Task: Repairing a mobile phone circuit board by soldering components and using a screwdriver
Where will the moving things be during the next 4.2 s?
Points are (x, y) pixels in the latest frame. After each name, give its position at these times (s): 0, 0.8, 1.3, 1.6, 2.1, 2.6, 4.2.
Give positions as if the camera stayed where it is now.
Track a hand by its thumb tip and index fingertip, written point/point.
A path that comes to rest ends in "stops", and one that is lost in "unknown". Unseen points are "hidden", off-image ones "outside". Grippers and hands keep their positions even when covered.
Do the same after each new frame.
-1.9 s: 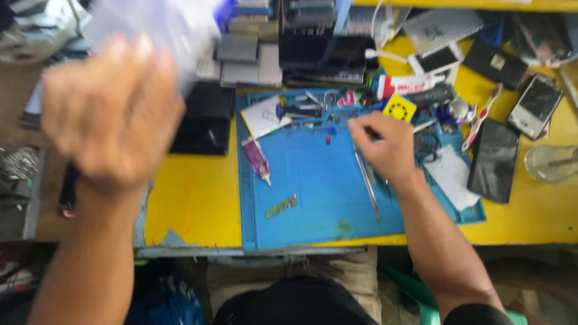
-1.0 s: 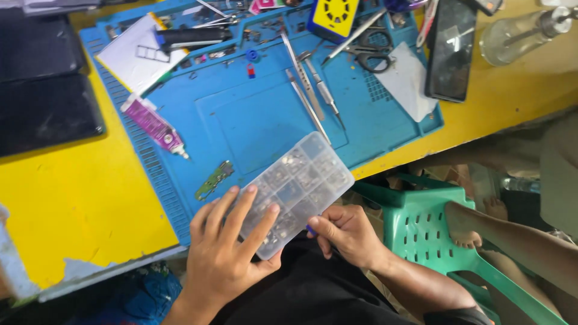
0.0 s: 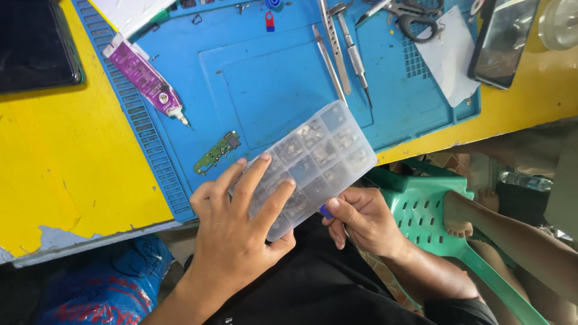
clear plastic compartment box: (309, 169) (294, 168) (283, 165) (283, 165) (303, 173) (310, 162) outside
left hand: (286, 221)/(289, 186) (236, 170)/(231, 160) (231, 175)/(231, 162) (235, 176)/(233, 165) (253, 251)/(281, 197) (321, 207)/(311, 191) outside
right hand: (331, 200)/(328, 222) (320, 190)/(320, 172) (304, 170)/(298, 171) (291, 182)/(297, 174) (336, 244)/(337, 244) (409, 200)/(407, 197) (415, 112)/(415, 104)

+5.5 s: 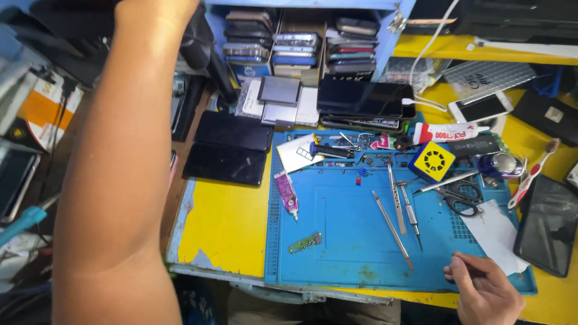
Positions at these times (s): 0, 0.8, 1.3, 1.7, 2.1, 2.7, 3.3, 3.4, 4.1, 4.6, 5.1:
blue-handled soldering iron: (23, 223) (23, 223) (23, 223) (23, 223) (23, 223) outside outside outside outside outside (343, 275)
tiny metal connector: hidden (340, 279) (317, 272) (300, 267) stops
left hand: (201, 15)/(189, 25) (323, 283)/(323, 275) (301, 266)/(298, 265) (288, 265)/(284, 260) (49, 246)/(52, 243) outside outside outside outside outside outside/(349, 314)
right hand: (454, 260)/(458, 252) (342, 285)/(341, 284) (335, 270)/(327, 263) (349, 270)/(343, 265) (352, 270)/(348, 269) (347, 270)/(344, 268) (348, 270)/(343, 268) (347, 270)/(342, 268) (342, 268)/(340, 266) (337, 269)/(335, 268) (338, 306)/(345, 280)

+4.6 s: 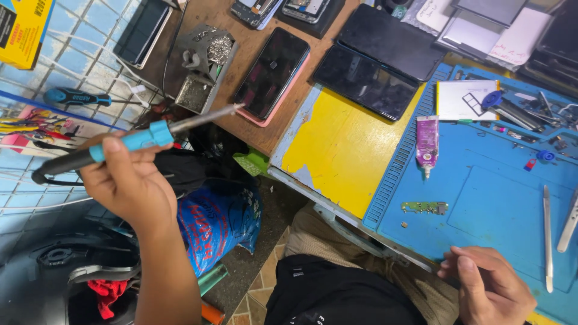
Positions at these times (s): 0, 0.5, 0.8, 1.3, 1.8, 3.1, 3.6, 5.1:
blue-handled soldering iron: (143, 140) (494, 268) (564, 281) (495, 218) (478, 217) (480, 267) stops
small green circuit board: (424, 208) (424, 208) (424, 208) (424, 208) (417, 212) (426, 219) stops
left hand: (114, 142)/(120, 139) (467, 319)/(496, 319) outside (417, 218)/(416, 213) (417, 216)/(415, 211) (427, 213)/(426, 212) stops
right hand: (464, 255)/(457, 252) (444, 290)/(470, 272) (524, 297)/(536, 286) (465, 248)/(465, 234) (448, 252)/(452, 237) (484, 312)/(466, 292) (483, 308)/(463, 295) (480, 310)/(462, 296)

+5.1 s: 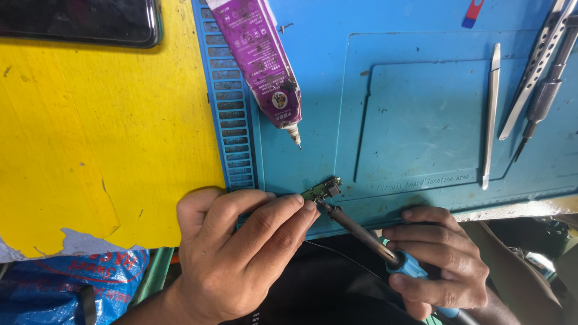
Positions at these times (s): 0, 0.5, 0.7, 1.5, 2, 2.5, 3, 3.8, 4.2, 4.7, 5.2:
left hand: (309, 210)/(314, 210) (311, 210)/(313, 210) (312, 210)/(313, 210) (307, 209)/(307, 212) (299, 202)/(305, 214) (300, 203)/(304, 215) (298, 202)/(305, 215) (302, 202)/(306, 214) (303, 203)/(306, 213) (299, 211)/(295, 215) (291, 205)/(288, 211)

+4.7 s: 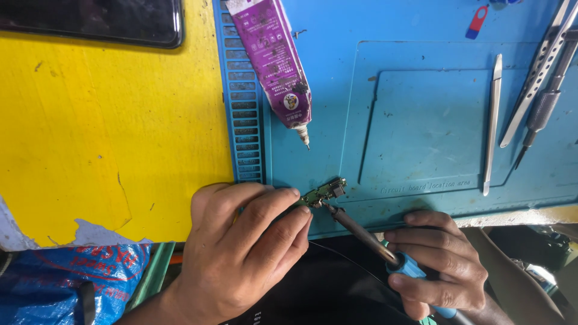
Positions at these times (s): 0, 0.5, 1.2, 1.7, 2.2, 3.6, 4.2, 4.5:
left hand: (307, 209)/(303, 213) (299, 203)/(297, 208) (289, 201)/(280, 232) (292, 202)/(281, 230) (290, 209)/(280, 231) stops

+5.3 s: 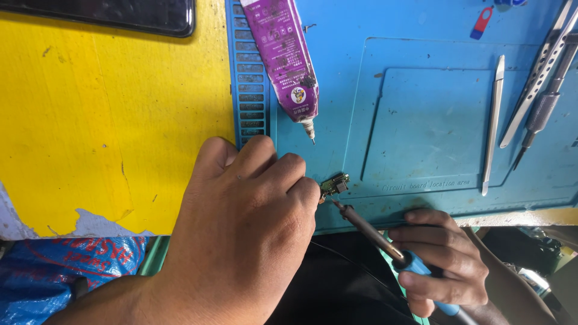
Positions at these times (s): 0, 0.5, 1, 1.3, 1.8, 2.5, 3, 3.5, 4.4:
blue-handled soldering iron: (411, 264) (413, 263) (422, 267) (478, 274) (495, 252) (495, 251) (493, 252) (551, 278) (547, 280)
small green circuit board: (333, 186) (330, 187) (344, 190) (387, 211) (364, 256) (356, 285) (350, 275) outside outside
silver precision screwdriver: (544, 107) (544, 107) (544, 107) (544, 107) (544, 107) (544, 107) (544, 107) (544, 107) outside
left hand: (295, 198)/(286, 224) (295, 203)/(285, 226) (320, 208)/(302, 219) (337, 202)/(322, 218) (335, 229)/(326, 250) (324, 264)/(332, 209) (323, 267)/(334, 218) (402, 259)/(411, 228) outside/(564, 202)
right hand: (418, 298)/(400, 277) (422, 297)/(404, 273) (433, 304)/(416, 282) (482, 295)/(465, 282) (505, 279)/(494, 253) (503, 279)/(494, 252) (502, 280)/(495, 255) (533, 308)/(559, 284) (546, 308)/(567, 285)

